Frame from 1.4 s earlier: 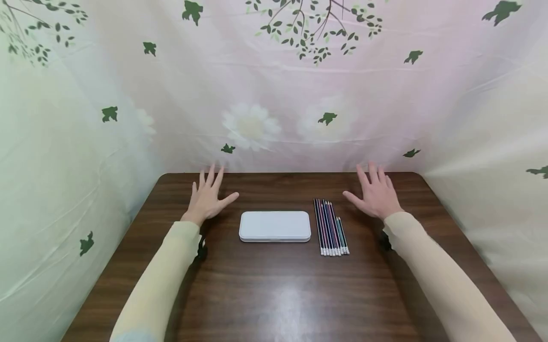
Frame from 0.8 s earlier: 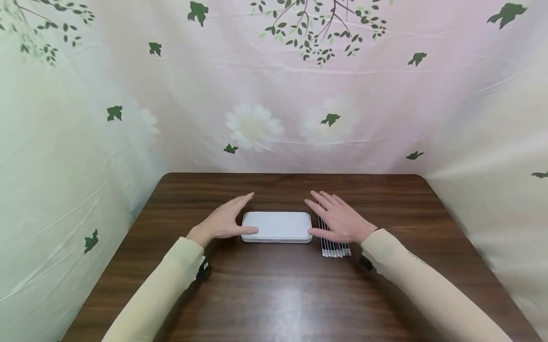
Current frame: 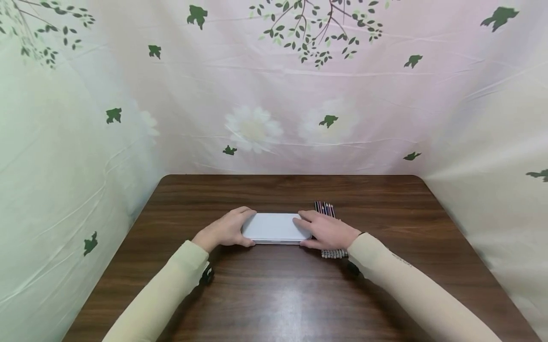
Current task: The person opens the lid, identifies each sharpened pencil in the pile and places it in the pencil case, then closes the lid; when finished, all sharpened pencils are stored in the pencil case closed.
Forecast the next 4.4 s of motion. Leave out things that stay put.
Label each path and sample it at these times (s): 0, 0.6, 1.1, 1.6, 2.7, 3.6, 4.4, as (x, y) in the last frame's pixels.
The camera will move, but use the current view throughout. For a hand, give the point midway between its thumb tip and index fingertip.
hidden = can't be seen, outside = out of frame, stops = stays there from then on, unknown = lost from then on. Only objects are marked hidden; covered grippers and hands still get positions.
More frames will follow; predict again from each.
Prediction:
white pencil case: (277, 228) (276, 228) (276, 228) (276, 228) (276, 227) (277, 216) (277, 215)
left hand: (259, 229) (259, 229) (258, 229) (258, 229) (259, 229) (251, 219) (257, 229)
right hand: (302, 233) (301, 235) (300, 236) (301, 236) (301, 228) (312, 191) (310, 203)

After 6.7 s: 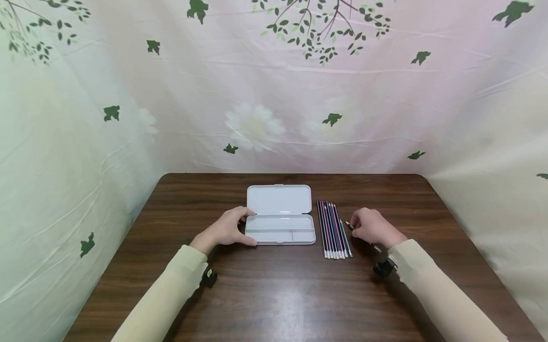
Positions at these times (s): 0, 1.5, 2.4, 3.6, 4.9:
short dark striped pencil: (362, 237) (276, 238) (270, 241) stops
short green pencil: (347, 238) (347, 238) hidden (346, 245) (363, 238)
right hand: (359, 232) (273, 240) (299, 231) (350, 238) (363, 234)

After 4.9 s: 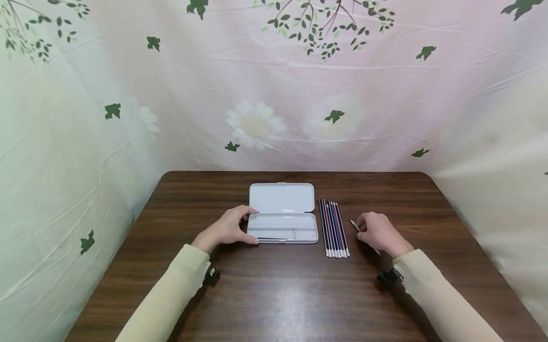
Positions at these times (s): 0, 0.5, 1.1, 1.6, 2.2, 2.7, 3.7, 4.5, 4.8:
short green pencil: (366, 237) (349, 224) (314, 226) (286, 231) (273, 230) stops
right hand: (366, 233) (350, 221) (310, 225) (280, 233) (276, 233) (310, 226) (349, 227) stops

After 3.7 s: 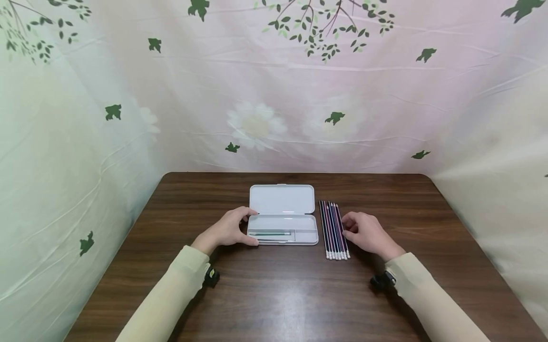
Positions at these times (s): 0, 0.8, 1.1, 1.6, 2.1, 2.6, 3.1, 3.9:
long dark striped pencil: (343, 231) (348, 232) (348, 232) (353, 232) (358, 232) (344, 224) (317, 223) (286, 227)
right hand: (349, 229) (353, 229) (354, 229) (356, 231) (360, 232) (347, 224) (318, 223) (289, 225)

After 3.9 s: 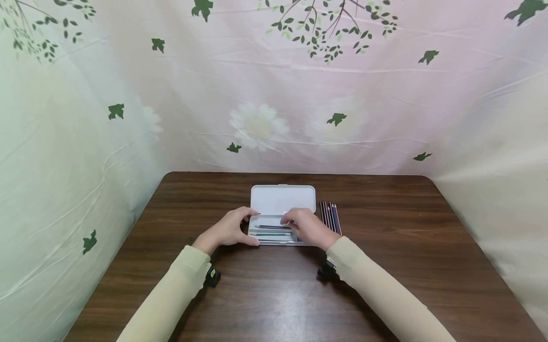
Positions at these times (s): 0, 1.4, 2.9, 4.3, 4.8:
long pink striped pencil: (340, 229) (340, 229) (352, 229) (286, 222) (284, 226)
right hand: (290, 226) (346, 230) (354, 229) (288, 223) (300, 223)

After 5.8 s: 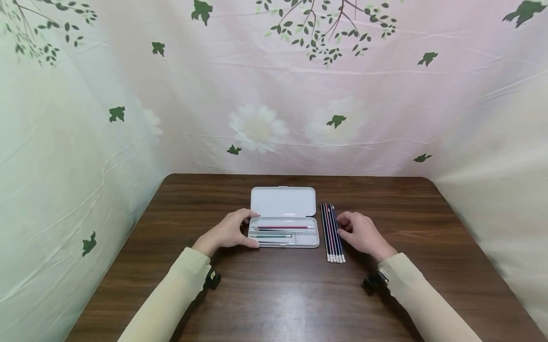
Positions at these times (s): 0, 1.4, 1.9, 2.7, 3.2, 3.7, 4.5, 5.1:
long blue striped pencil: (339, 234) (350, 234) (355, 232) (317, 223) (292, 222) (286, 221) stops
right hand: (344, 227) (352, 229) (354, 226) (318, 225) (296, 224) (288, 223) (332, 226) (337, 230)

